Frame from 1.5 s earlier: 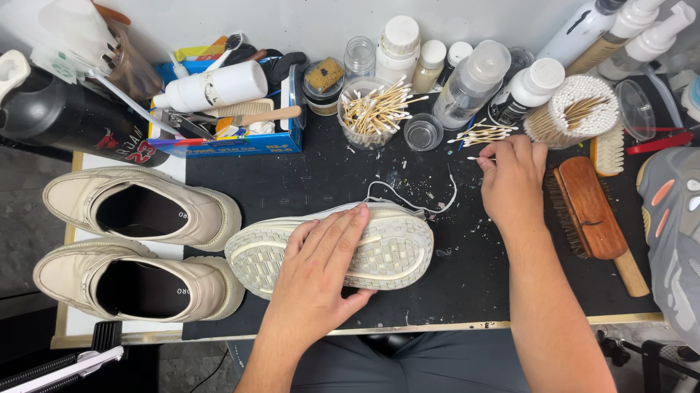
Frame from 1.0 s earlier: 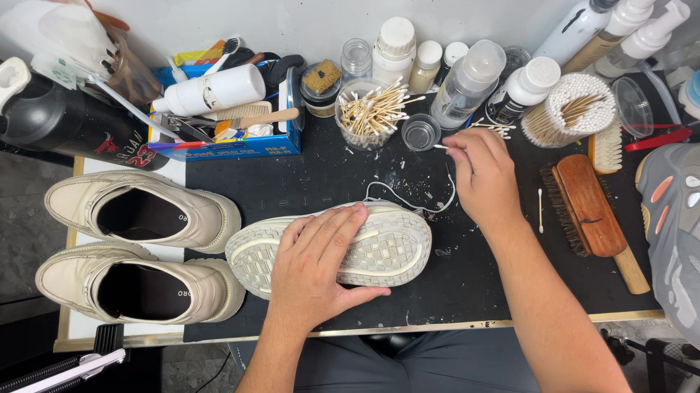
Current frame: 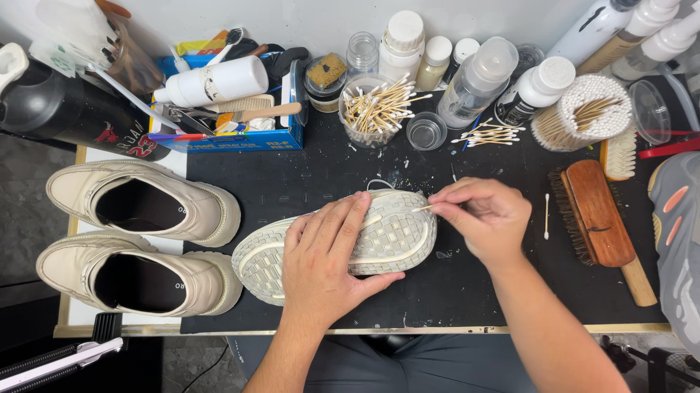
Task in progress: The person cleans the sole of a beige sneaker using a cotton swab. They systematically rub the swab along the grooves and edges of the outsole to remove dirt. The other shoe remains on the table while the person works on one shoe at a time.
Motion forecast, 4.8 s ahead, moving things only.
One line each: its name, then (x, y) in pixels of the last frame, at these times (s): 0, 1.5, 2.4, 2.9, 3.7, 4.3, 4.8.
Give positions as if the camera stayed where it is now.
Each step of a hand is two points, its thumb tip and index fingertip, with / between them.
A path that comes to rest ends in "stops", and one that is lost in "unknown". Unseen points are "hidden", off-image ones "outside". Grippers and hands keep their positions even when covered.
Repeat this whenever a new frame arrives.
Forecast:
wooden cotton swab: (437, 204) (447, 227) (452, 226) (452, 222) (439, 227) (442, 223) (438, 210)
left hand: (402, 279)/(362, 194) (405, 282)/(370, 198) stops
right hand: (439, 205)/(450, 197) (431, 218)/(440, 215) (434, 217)/(443, 214) (435, 218)/(440, 213) (423, 220)/(434, 217) (419, 222)/(433, 206) (426, 217)/(446, 186)

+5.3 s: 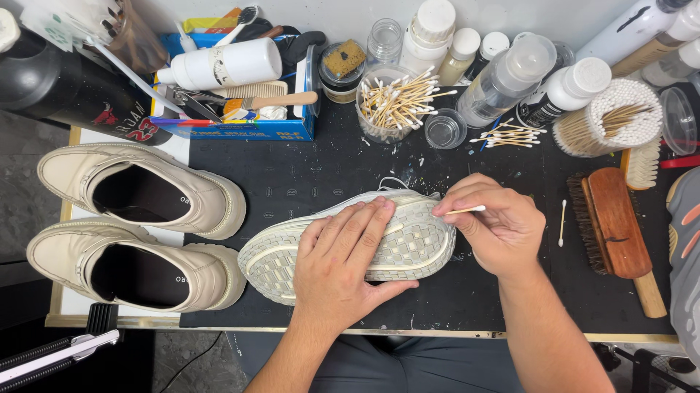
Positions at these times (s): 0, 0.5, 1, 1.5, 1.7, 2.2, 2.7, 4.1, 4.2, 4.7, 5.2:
wooden cotton swab: (456, 212) (453, 220) (452, 221) (452, 218) (454, 216) (465, 206) (456, 212) (482, 202) (478, 204) (474, 213) (467, 211)
right hand: (446, 217)/(452, 205) (435, 215)/(447, 214) (438, 211)/(447, 214) (436, 210)/(448, 208) (437, 215)/(449, 210) (450, 208)/(465, 201) (443, 210)/(455, 204) (466, 204)/(482, 196) (463, 206)/(479, 199) (456, 216)/(474, 209) (450, 214)/(466, 209)

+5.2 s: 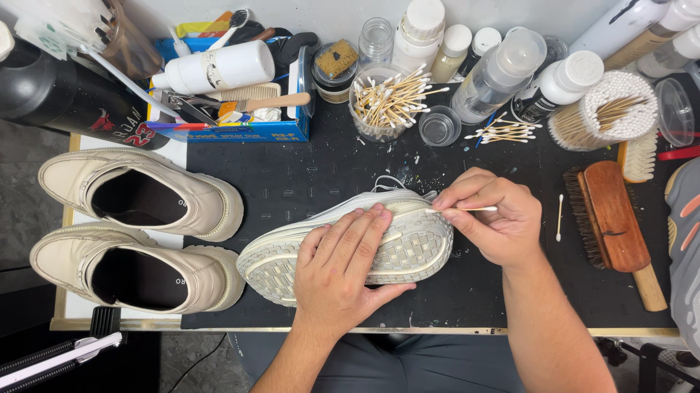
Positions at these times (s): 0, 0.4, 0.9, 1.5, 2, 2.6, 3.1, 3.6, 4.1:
beige sneaker with treaded sole: (346, 246) (343, 246) (344, 250) (338, 254) (337, 251) (336, 251) (339, 252) (336, 252) (332, 248)
wooden cotton swab: (460, 210) (455, 216) (482, 195) (466, 150) (428, 232) (445, 234) (441, 240) (442, 227) (450, 222)
left hand: (415, 286)/(383, 211) (413, 288)/(380, 209) (416, 288)/(374, 215) (415, 284)/(366, 213) stops
right hand: (444, 214)/(459, 208) (437, 217)/(457, 216) (480, 196)/(484, 191) (466, 153)/(469, 145) (425, 237)/(429, 236) (440, 230)/(442, 214) (429, 229)/(436, 224) (432, 223)/(436, 216) (436, 221)/(438, 213)

